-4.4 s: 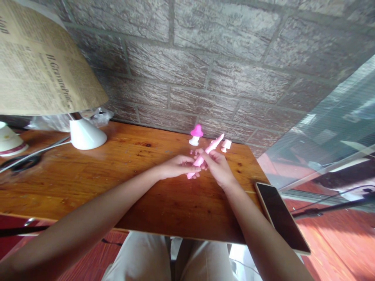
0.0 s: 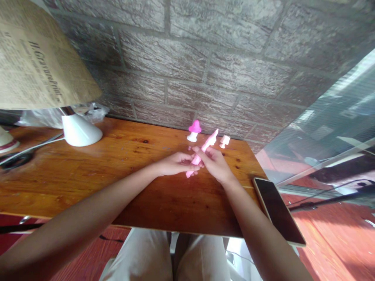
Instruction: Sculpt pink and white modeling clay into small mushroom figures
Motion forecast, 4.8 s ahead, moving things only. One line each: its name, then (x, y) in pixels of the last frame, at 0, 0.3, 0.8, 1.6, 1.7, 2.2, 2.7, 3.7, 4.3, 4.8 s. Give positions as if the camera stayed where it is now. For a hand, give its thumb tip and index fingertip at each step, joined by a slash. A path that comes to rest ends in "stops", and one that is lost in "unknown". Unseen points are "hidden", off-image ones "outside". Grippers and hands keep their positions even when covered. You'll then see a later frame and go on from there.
right hand: (195, 149)/(195, 159) (195, 149)/(195, 159) (194, 149)/(195, 159) (194, 150)/(194, 158) (194, 151)/(194, 159) (192, 151)/(191, 156) (191, 153)/(190, 153) (192, 155)/(191, 151) (193, 154)/(192, 151) (199, 147)/(196, 146)

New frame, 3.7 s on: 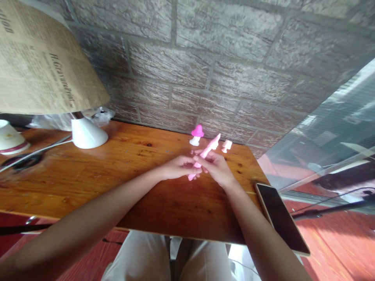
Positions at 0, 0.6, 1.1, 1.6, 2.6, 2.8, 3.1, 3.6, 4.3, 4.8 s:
right hand: (195, 158)/(193, 154) (196, 157)/(194, 154) (202, 151)/(199, 150) (200, 151)/(198, 152) (202, 151)/(198, 151) (201, 152)/(198, 150) (204, 150)/(199, 151) (205, 147)/(201, 150) (209, 145)/(204, 150) (211, 144)/(204, 147)

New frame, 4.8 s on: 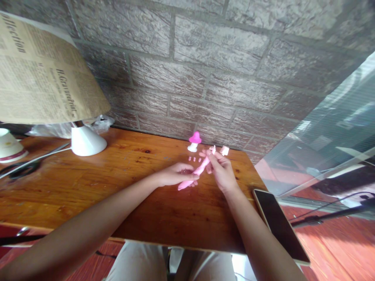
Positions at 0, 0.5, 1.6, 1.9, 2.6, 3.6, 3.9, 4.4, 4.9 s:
right hand: (207, 151)/(201, 154) (204, 154)/(201, 152) (203, 153)/(196, 158) (203, 152)/(196, 157) (203, 156)/(199, 155) (203, 160)/(199, 155) stops

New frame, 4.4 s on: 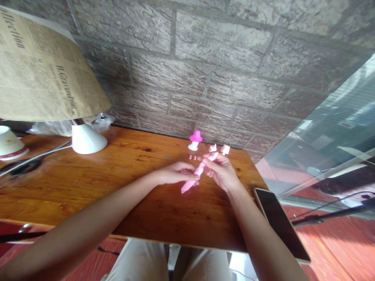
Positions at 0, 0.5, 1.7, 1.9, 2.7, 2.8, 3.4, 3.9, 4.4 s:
left hand: (201, 179)/(201, 181) (201, 178)/(200, 181) (201, 178)/(199, 182) (201, 178)/(200, 181) (202, 179)/(200, 181) (202, 179)/(200, 181) (200, 180)/(199, 184) (200, 182)/(199, 186) (201, 184)/(198, 189)
right hand: (203, 162)/(203, 158) (205, 160)/(204, 155) (203, 157)/(201, 153) (203, 156)/(201, 150) (203, 154)/(197, 155) (204, 152)/(196, 155) (207, 157)/(200, 152) (208, 159)/(203, 153) (209, 159)/(207, 155)

